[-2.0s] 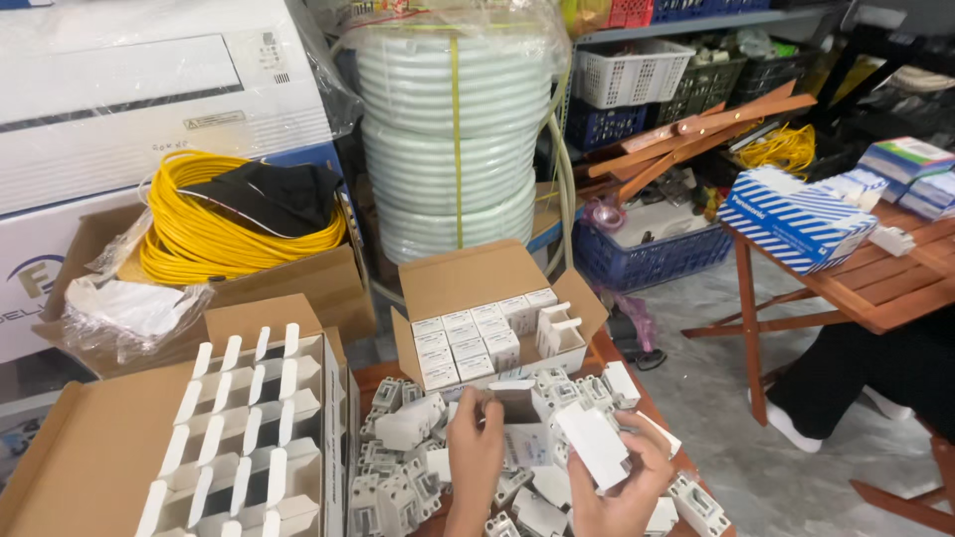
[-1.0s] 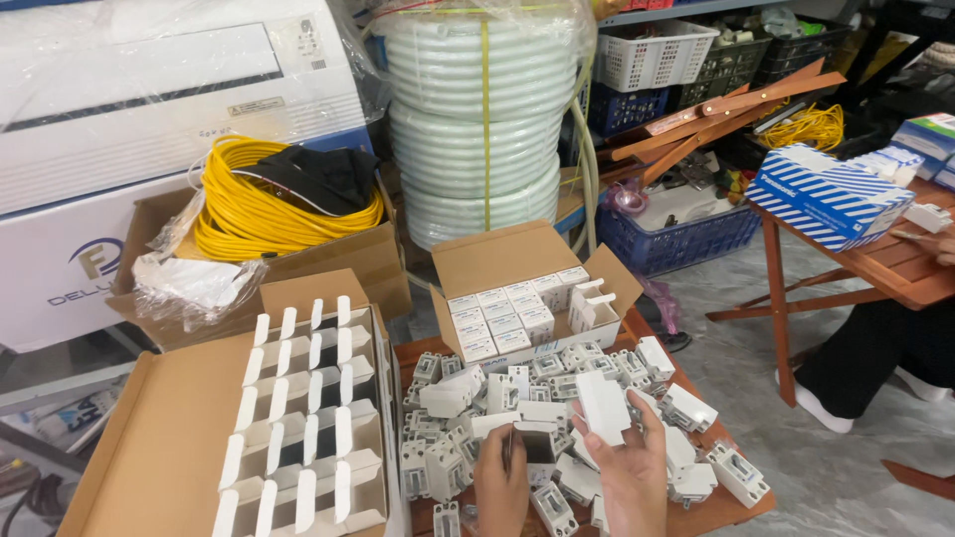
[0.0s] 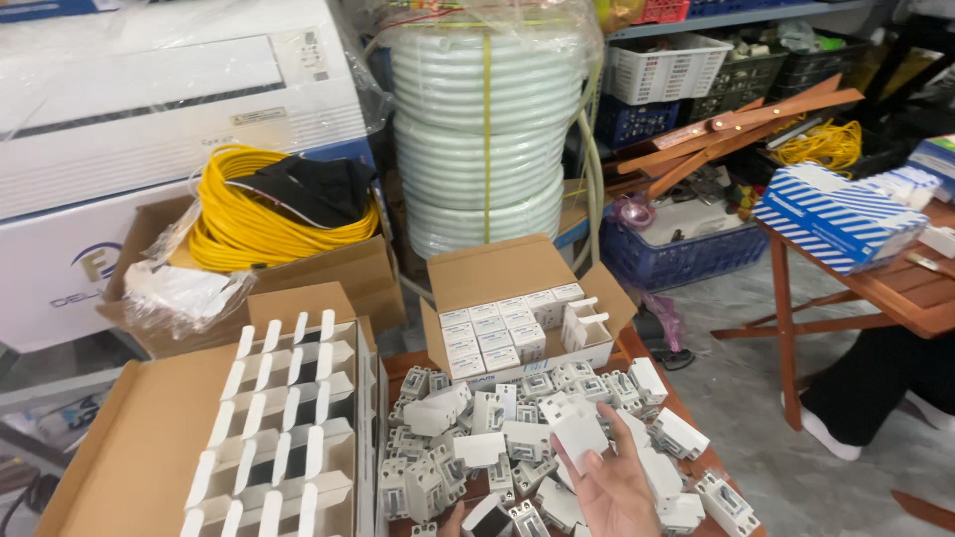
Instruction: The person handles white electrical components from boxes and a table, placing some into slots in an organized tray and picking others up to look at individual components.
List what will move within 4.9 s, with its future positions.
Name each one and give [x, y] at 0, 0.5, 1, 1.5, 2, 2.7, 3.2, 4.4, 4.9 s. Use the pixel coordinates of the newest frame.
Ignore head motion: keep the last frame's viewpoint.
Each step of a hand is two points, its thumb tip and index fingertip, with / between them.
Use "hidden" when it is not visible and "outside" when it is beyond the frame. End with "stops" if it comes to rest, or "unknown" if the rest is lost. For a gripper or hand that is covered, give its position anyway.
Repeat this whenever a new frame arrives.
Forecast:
white circuit breaker: [577, 433] [628, 459] [669, 476] [651, 527] outside [618, 536] [620, 530] [592, 514] [557, 527]
small white cardboard box: hidden hidden [488, 513] [490, 514] [491, 519] [493, 524] [493, 522] outside outside
right hand: [591, 450]/[601, 403] [658, 479]/[643, 442] [691, 497]/[659, 457] [683, 530]/[662, 484] [672, 527]/[639, 481] [645, 530]/[634, 482] outside/[633, 479] outside/[607, 492] outside/[573, 507]

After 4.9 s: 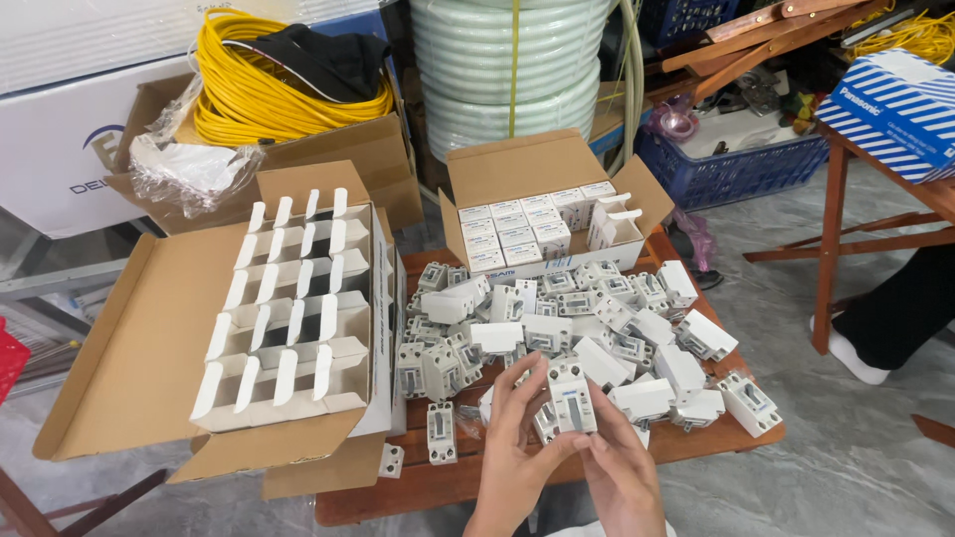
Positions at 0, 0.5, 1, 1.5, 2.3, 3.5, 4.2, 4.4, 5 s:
white circuit breaker: [571, 398] [581, 421] [593, 395] [529, 399] [504, 398] [509, 421] [506, 418] stops
small white cardboard box: [500, 403] [500, 403] [509, 401] [501, 419] [506, 424] [514, 421] [534, 465] [533, 458] [509, 416]
small clear plastic packet: hidden [468, 414] hidden hidden hidden hidden [463, 403] [466, 402] [554, 364]
left hand: [580, 430]/[549, 362] [591, 459]/[555, 386] [520, 430]/[499, 398] [506, 421]/[502, 390] [489, 424]/[502, 383] [504, 422]/[500, 404] [529, 475]/[531, 463] [530, 469]/[531, 458] [497, 408]/[503, 392]
right hand: [593, 435]/[589, 387] [595, 427]/[591, 393] [614, 408]/[604, 371] [551, 417]/[560, 372] [513, 412]/[504, 381] [588, 403]/[581, 390] [462, 429]/[471, 397] [477, 406]/[484, 400] [568, 358]/[565, 358]

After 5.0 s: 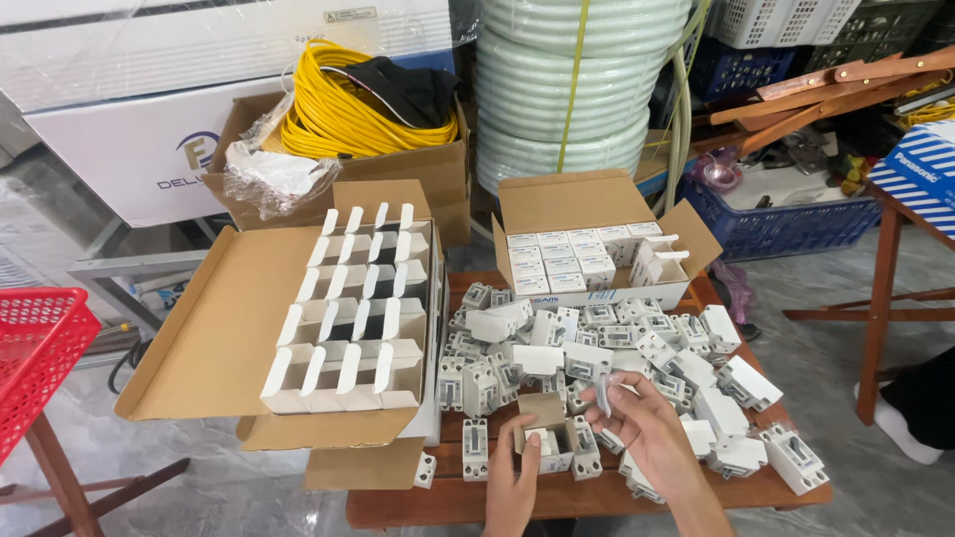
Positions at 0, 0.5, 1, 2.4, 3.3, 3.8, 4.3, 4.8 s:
small white cardboard box: [546, 445] [545, 447] [546, 450] [545, 444] [548, 446] [549, 444] [637, 274] [619, 259]
left hand: [535, 435]/[540, 421] [547, 446]/[539, 417] [535, 448]/[538, 417] [546, 457]/[550, 443] [540, 450]/[553, 441] [509, 443]/[541, 425] [518, 443]/[547, 430] [530, 442]/[555, 435]
right hand: [611, 392]/[608, 391] [563, 444]/[553, 441] [569, 449]/[558, 423] [568, 456]/[559, 445] [555, 470]/[553, 450] [531, 460]/[554, 443] [633, 284]/[659, 263] [603, 269]/[622, 245]

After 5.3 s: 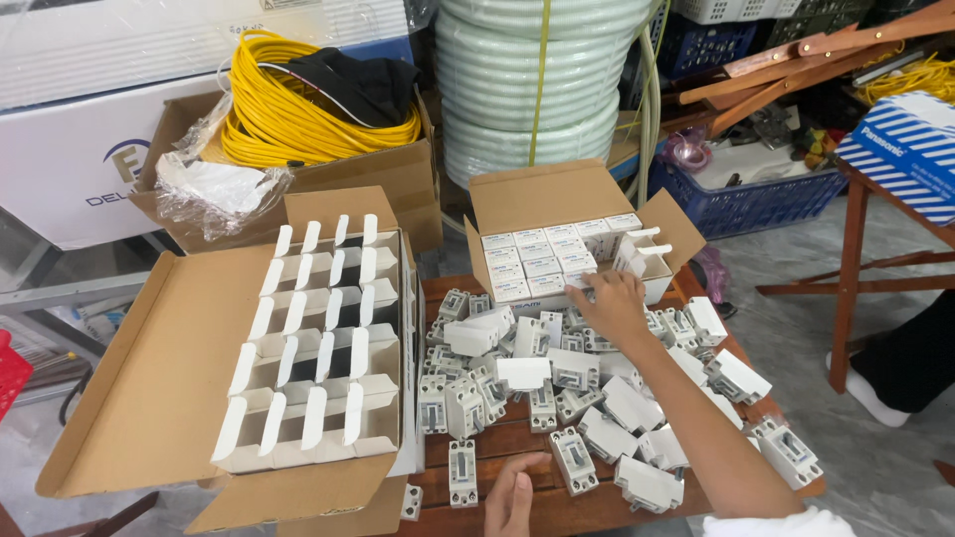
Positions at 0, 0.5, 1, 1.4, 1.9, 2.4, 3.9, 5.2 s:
small white cardboard box: [579, 268] [581, 289] stops
white circuit breaker: [464, 407] [464, 407] [464, 407] [464, 407] [463, 416] [517, 442] [544, 467] [548, 488]
left hand: [522, 471]/[547, 456] [525, 469]/[550, 463] [545, 492]/[558, 484] [503, 525]/[515, 505] [475, 536]/[490, 513] [488, 487]/[486, 450] [532, 480]/[531, 440] [531, 478]/[548, 453]
right hand: [568, 284]/[584, 274] [559, 339]/[556, 307] [522, 425]/[511, 404] [494, 415]/[478, 367] [477, 442]/[451, 391] [519, 477]/[505, 404] [568, 490]/[563, 455] [550, 497]/[545, 475]

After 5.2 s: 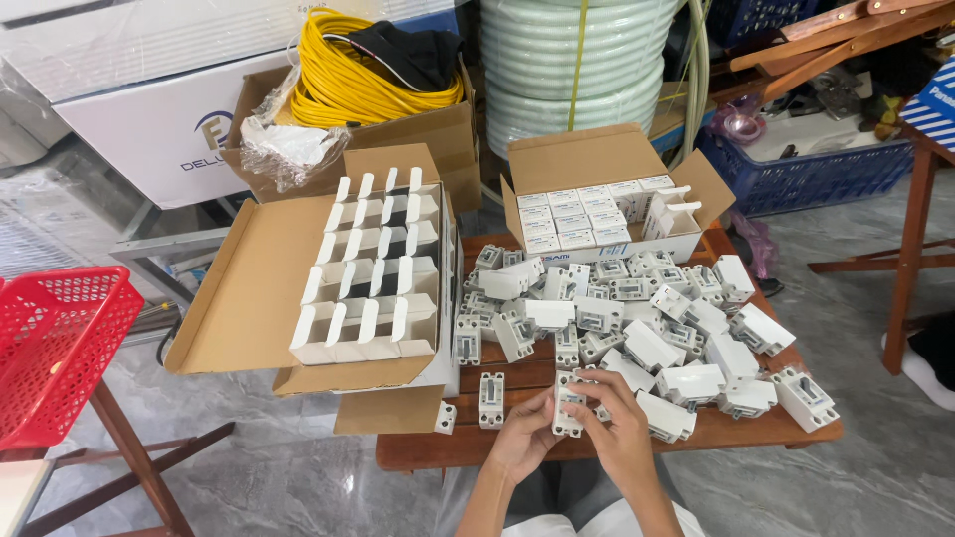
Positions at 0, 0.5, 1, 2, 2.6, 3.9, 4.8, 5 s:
white circuit breaker: [569, 404] [552, 386] [552, 385] [553, 388] [564, 400] [559, 391] stops
left hand: [554, 398]/[572, 382] [539, 389]/[553, 376] [536, 387]/[541, 391] [535, 390]/[543, 385] [547, 399]/[563, 383] [542, 399]/[540, 371] [537, 396]/[539, 379] [537, 396]/[543, 382]
right hand: [568, 405]/[565, 389] [570, 412]/[564, 379] [569, 415]/[564, 382] [560, 423]/[566, 381] [558, 423]/[561, 390] [576, 415]/[576, 389] [577, 409]/[584, 382] [577, 407]/[575, 382]

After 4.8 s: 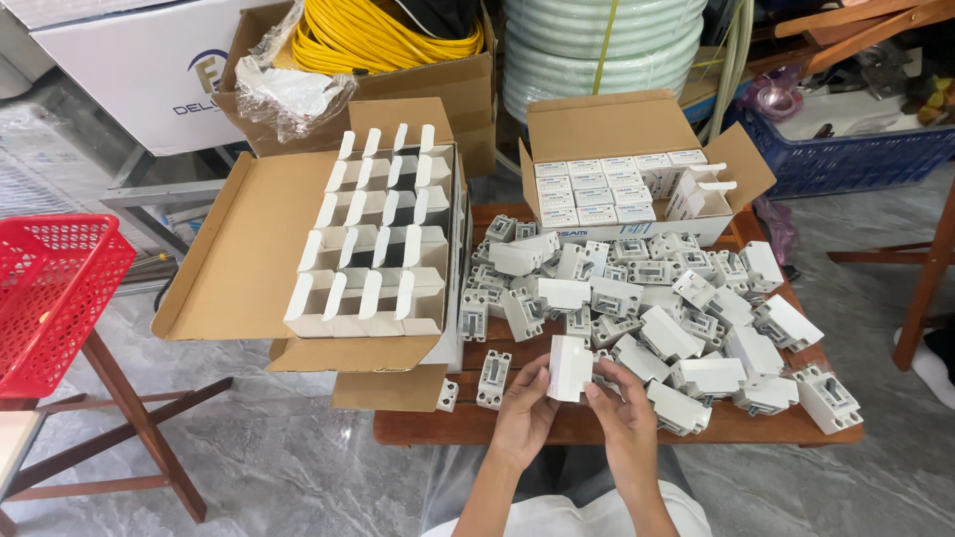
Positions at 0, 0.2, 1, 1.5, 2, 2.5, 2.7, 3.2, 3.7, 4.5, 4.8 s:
left hand: [546, 372]/[549, 355] [546, 373]/[553, 359] [549, 377]/[545, 347] [549, 378]/[544, 348] [537, 373]/[544, 351] [548, 378]/[544, 345] [549, 379]/[546, 347] [546, 377]/[545, 351] [550, 385]/[545, 351] [565, 397]/[559, 357] [566, 398]/[560, 357]
right hand: [589, 389]/[598, 362] [590, 388]/[588, 362] [569, 406]/[579, 362] [571, 406]/[579, 364] [578, 403]/[583, 361] [579, 400]/[583, 366] [580, 400]/[582, 366] [579, 400]/[581, 368] [580, 401]/[584, 369] [599, 398]/[598, 363] [602, 396]/[599, 366]

